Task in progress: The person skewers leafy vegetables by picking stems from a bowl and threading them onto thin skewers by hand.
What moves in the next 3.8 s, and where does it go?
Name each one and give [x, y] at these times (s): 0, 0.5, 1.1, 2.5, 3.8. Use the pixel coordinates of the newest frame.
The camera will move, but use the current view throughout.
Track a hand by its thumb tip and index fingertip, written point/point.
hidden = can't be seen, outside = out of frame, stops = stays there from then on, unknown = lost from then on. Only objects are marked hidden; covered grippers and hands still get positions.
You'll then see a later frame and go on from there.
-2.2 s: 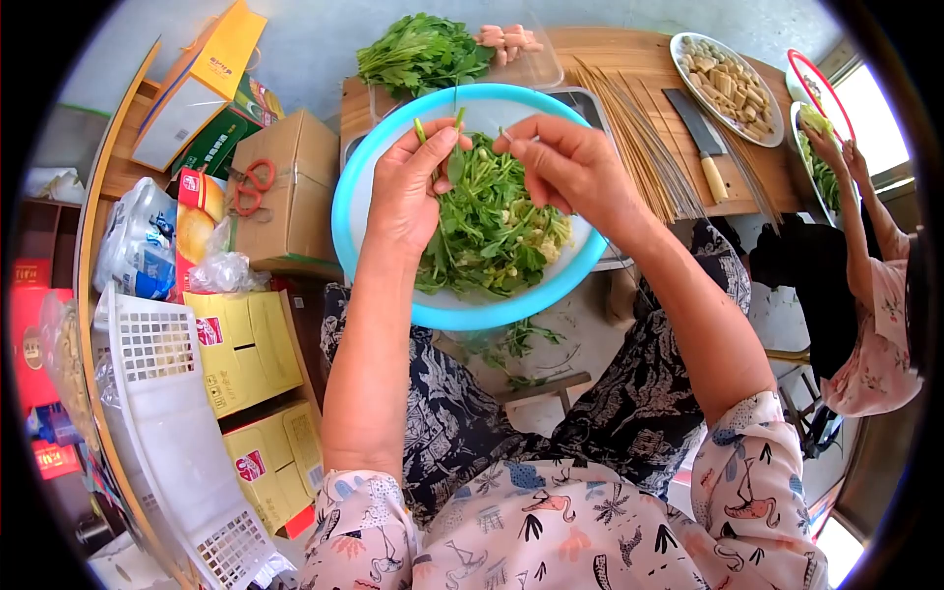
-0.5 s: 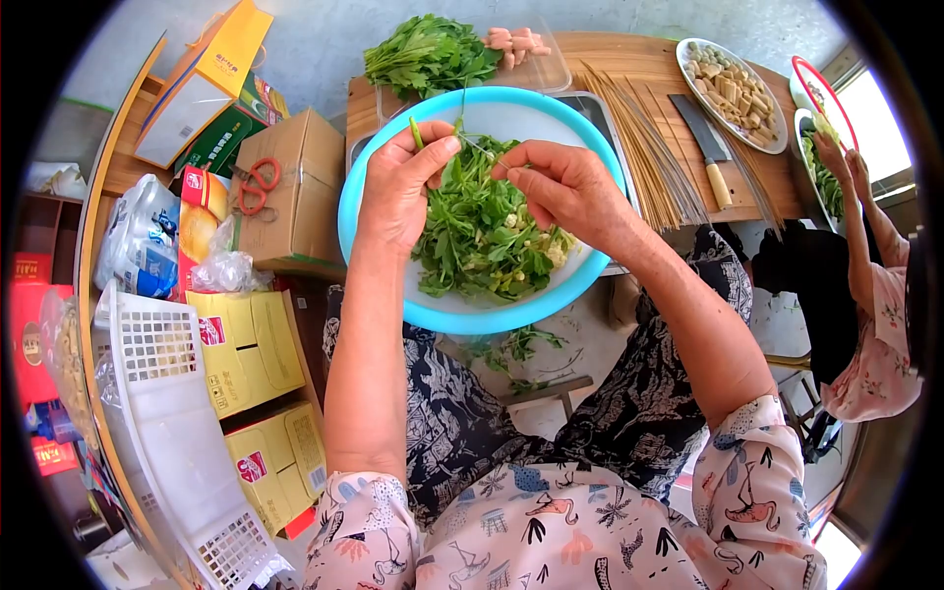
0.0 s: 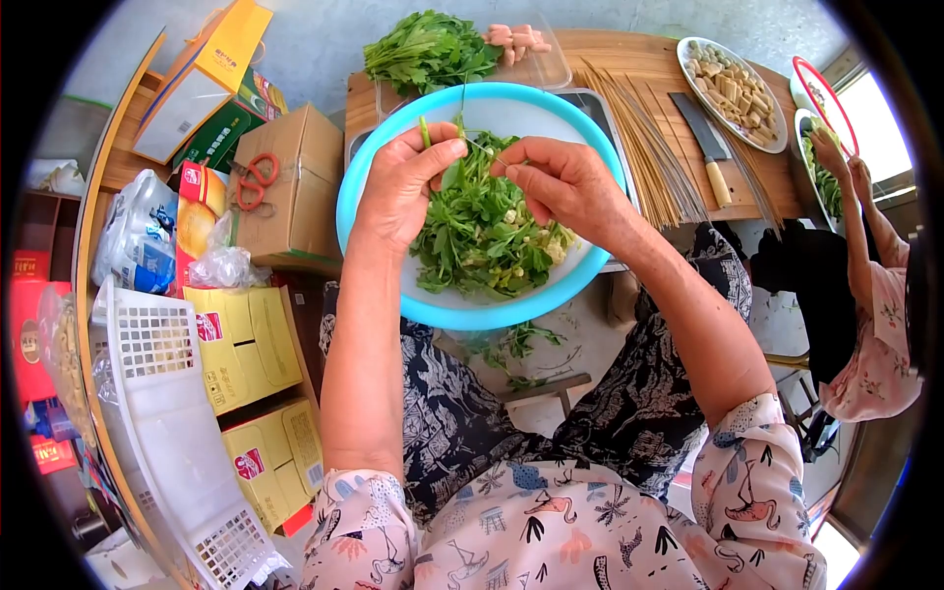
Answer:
thin skewer: hidden [497, 154] [489, 157] [499, 159] [623, 79]
leafy green sprig: [432, 156] [440, 151] [448, 146] [493, 156] [618, 124]
left hand: [458, 143]/[457, 135] [438, 125]/[464, 115] [445, 131]/[456, 124] [487, 156]/[495, 138] [502, 135]/[503, 136]

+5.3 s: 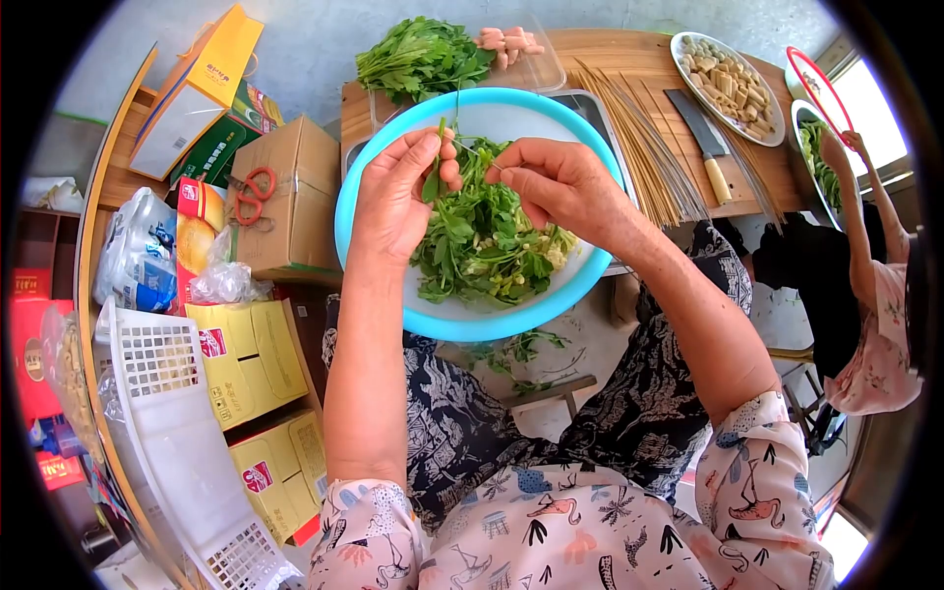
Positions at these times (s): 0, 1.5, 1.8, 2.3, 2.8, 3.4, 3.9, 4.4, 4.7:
thin skewer: hidden [503, 142] [567, 100] [564, 120] [496, 171] [486, 170] [487, 171] [487, 171] [499, 164]
leafy green sprig: [437, 167] [489, 160] [551, 134] [548, 145] hidden hidden hidden hidden hidden
leafy green sprig: hidden hidden hidden [433, 191] [425, 160] [440, 157] [443, 158] [456, 169] [487, 174]
left hand: [431, 138]/[447, 134] [457, 148]/[462, 139] [450, 187]/[439, 195] [433, 164]/[441, 164] [419, 144]/[420, 136] [434, 145]/[440, 140] [436, 146]/[442, 139] [447, 153]/[453, 147] [473, 159]/[477, 149]

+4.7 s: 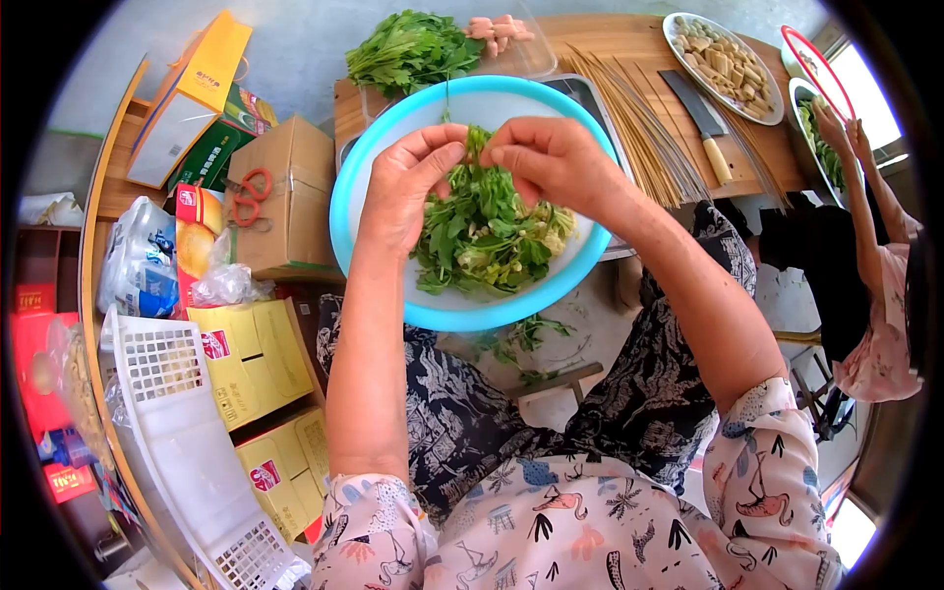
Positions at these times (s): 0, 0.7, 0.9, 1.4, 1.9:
thin skewer: [485, 150] [578, 68] [577, 67] [563, 79] [520, 91]
leafy green sprig: [475, 161] [566, 98] [564, 99] [554, 110] [516, 106]
leafy green sprig: hidden hidden hidden [438, 140] [482, 156]
left hand: [459, 147]/[464, 137] [502, 176]/[480, 169] [490, 177]/[475, 170] [444, 139]/[453, 137] [482, 146]/[488, 143]
right hand: [498, 152]/[492, 168] [588, 80]/[570, 92] [588, 81]/[571, 93] [574, 90]/[559, 102] [526, 98]/[523, 106]

